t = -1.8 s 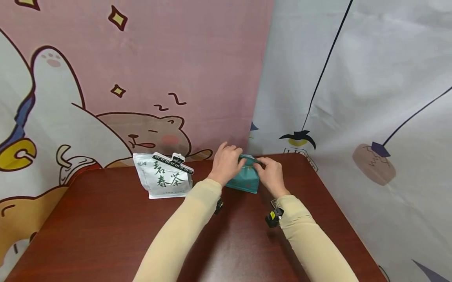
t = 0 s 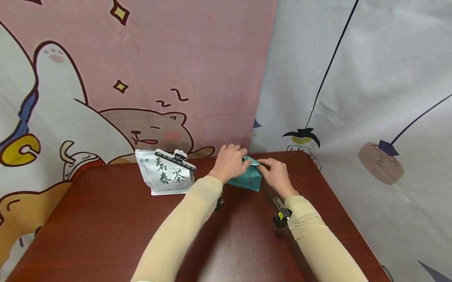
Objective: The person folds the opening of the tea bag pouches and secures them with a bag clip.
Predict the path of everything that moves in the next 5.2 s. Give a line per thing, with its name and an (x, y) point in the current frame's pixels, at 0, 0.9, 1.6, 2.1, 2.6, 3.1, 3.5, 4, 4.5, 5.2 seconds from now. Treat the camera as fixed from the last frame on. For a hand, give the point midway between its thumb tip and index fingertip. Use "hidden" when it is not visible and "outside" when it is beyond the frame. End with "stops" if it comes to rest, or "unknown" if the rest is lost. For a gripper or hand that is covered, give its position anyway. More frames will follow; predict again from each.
right hand: (263, 164) (262, 164) (262, 164) (263, 164) (263, 164) (264, 164) (265, 164) (266, 164) (270, 167) (277, 173)

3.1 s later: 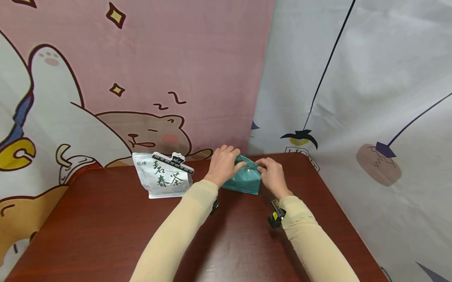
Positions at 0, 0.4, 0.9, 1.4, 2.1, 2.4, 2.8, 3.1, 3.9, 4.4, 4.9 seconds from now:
long white bag clip: (276, 206) (276, 206) (276, 206) (276, 206) (276, 206) (276, 206) (276, 206) (276, 206) (276, 206) (276, 206) (288, 219)
right hand: (262, 166) (263, 166) (264, 166) (268, 169) (275, 175) (277, 178) (279, 185) (283, 189) (292, 205) (293, 211) (296, 214)

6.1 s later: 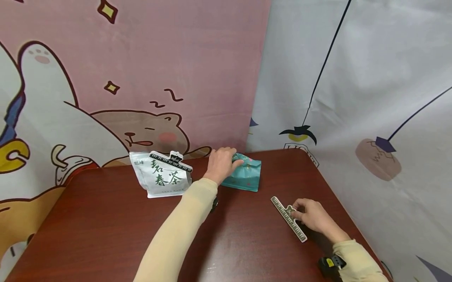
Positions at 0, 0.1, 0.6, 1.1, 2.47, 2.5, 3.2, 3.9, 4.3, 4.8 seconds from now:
long white bag clip: (289, 218) (290, 218) (291, 216) (291, 209) (287, 192) (287, 192) (285, 185) (280, 180) (279, 179) (277, 174)
right hand: (297, 214) (297, 214) (297, 212) (298, 206) (296, 189) (296, 189) (294, 183) (289, 178) (289, 173) (287, 169)

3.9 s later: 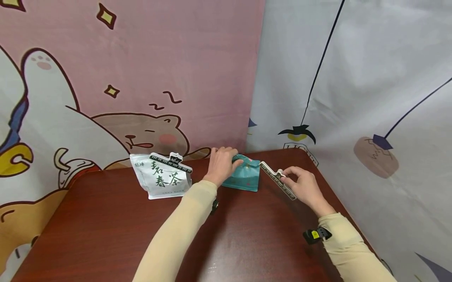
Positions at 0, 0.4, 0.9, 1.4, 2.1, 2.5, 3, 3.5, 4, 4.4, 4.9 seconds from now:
long white bag clip: (278, 179) (277, 178) (275, 174) (270, 165) (268, 164) (267, 166) (265, 167) (262, 166) (260, 165) (258, 164) (256, 163)
right hand: (288, 177) (288, 172) (285, 169) (281, 167) (280, 164) (280, 165) (278, 165) (276, 164) (274, 163) (272, 163) (270, 161)

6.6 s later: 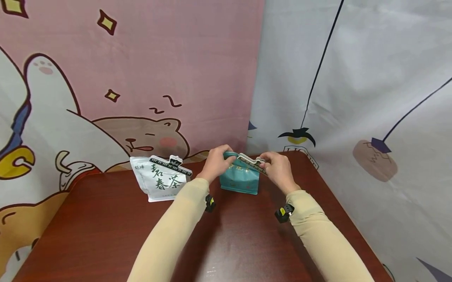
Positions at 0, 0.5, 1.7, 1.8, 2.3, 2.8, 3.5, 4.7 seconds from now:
left hand: (240, 157) (240, 157) (237, 156) (237, 156) (236, 157) (236, 156) (235, 157) (211, 172)
right hand: (266, 160) (263, 159) (260, 157) (260, 157) (258, 157) (257, 157) (256, 158) (257, 164)

